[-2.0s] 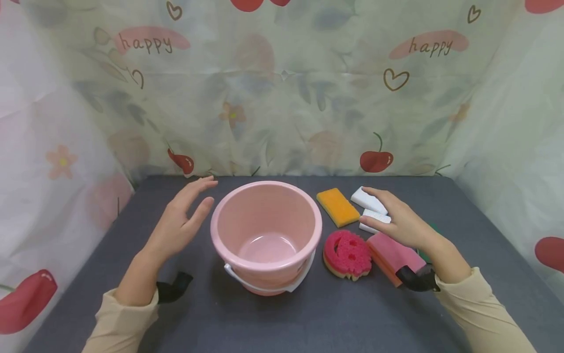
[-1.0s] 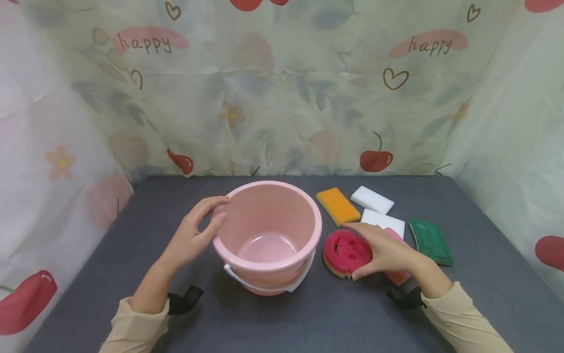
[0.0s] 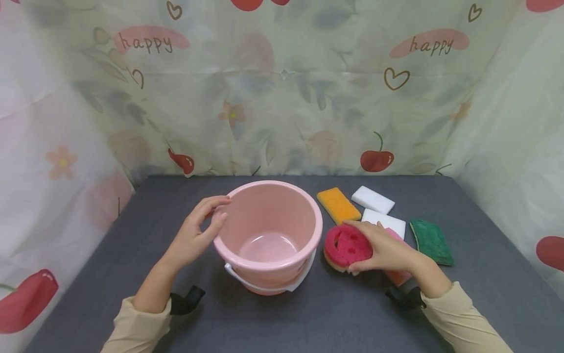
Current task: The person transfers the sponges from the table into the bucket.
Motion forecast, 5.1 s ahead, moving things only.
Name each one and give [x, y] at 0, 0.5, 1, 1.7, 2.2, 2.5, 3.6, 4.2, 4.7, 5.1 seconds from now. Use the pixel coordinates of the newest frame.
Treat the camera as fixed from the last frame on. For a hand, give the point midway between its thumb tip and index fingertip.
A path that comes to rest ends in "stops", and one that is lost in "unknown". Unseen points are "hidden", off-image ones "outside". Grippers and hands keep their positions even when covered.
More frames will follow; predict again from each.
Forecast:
round pink and yellow smiley sponge: [348, 248] [350, 236] [352, 221] [350, 200] [341, 191] [331, 187] [290, 204] [285, 214] [281, 219] [279, 221]
right hand: [343, 244] [347, 233] [350, 218] [349, 199] [343, 191] [334, 188] [294, 208] [286, 216] [282, 220] [280, 222]

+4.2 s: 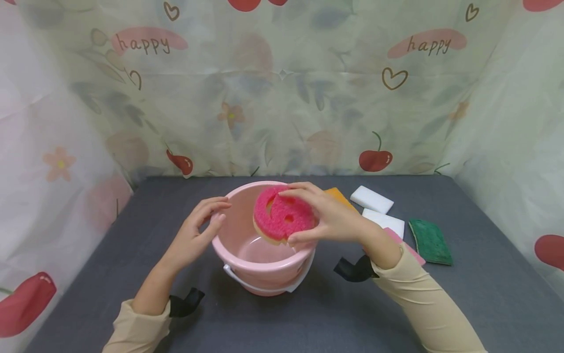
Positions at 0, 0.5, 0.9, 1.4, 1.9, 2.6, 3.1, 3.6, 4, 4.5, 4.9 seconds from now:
round pink and yellow smiley sponge: [284, 215] [279, 220] [278, 222] [275, 239] [264, 251] stops
pink rectangular sponge: [405, 248] [405, 248] [405, 248] [405, 248] [405, 248] [405, 248] [405, 248] [405, 248] [405, 248] [405, 248] [388, 258]
right hand: [285, 216] [281, 221] [279, 222] [279, 223] [290, 217] [331, 208] [358, 216] [374, 231] [378, 238] [378, 243] [378, 243]

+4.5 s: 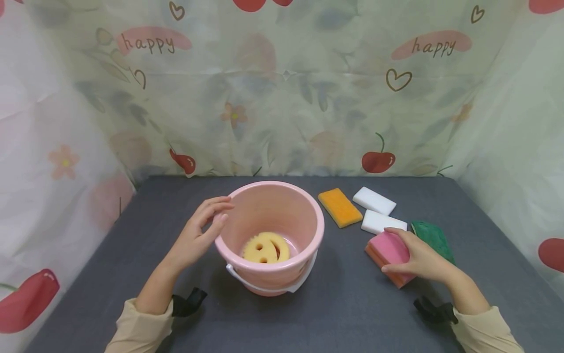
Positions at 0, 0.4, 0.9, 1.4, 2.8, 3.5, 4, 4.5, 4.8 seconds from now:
pink rectangular sponge: [394, 259] [393, 259] [391, 254] [386, 243] [368, 210] [359, 196] [347, 187] [332, 184] [321, 186]
right hand: [381, 245] [381, 244] [381, 239] [377, 231] [362, 202] [354, 190] [344, 183] [330, 183] [318, 185]

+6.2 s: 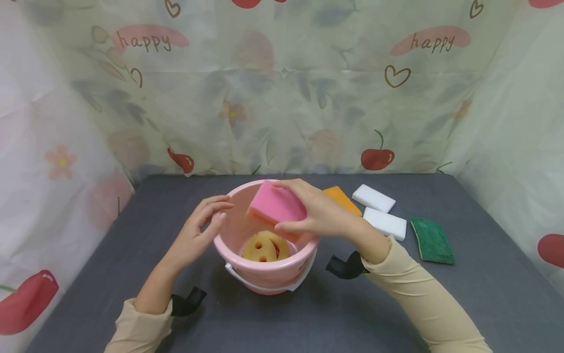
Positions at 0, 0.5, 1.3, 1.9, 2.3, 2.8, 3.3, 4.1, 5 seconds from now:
pink rectangular sponge: [279, 210] [277, 216] [272, 237] stops
right hand: [275, 205] [271, 210] [276, 208] [310, 192] [328, 185] [339, 188] [342, 197] [342, 206] [344, 202]

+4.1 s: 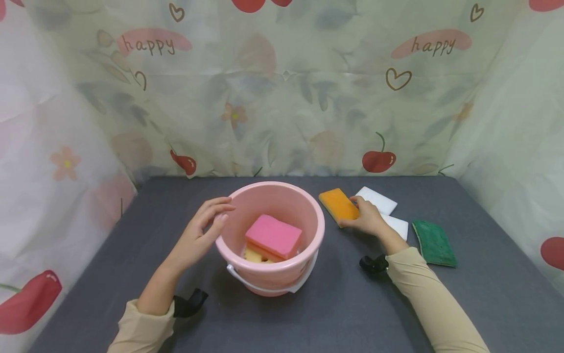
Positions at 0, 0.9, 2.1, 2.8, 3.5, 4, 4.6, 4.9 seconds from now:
orange rectangular sponge: [339, 207] [341, 203] [351, 189] [352, 182] [348, 175] [344, 173] [336, 175] [325, 181]
right hand: [343, 208] [345, 204] [356, 192] [357, 185] [355, 182] [352, 180] [345, 182] [336, 188]

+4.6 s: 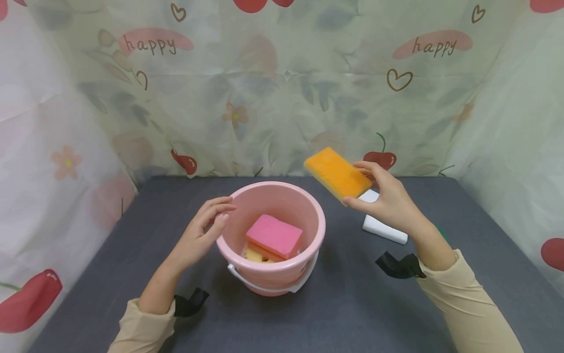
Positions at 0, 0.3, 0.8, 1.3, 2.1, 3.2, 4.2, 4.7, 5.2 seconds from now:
orange rectangular sponge: [337, 176] [327, 181] [307, 191] [292, 200] [271, 217] [262, 230] [256, 252] stops
right hand: [346, 183] [337, 188] [320, 199] [305, 208] [287, 221] [277, 231] [299, 218] [340, 198] [368, 197]

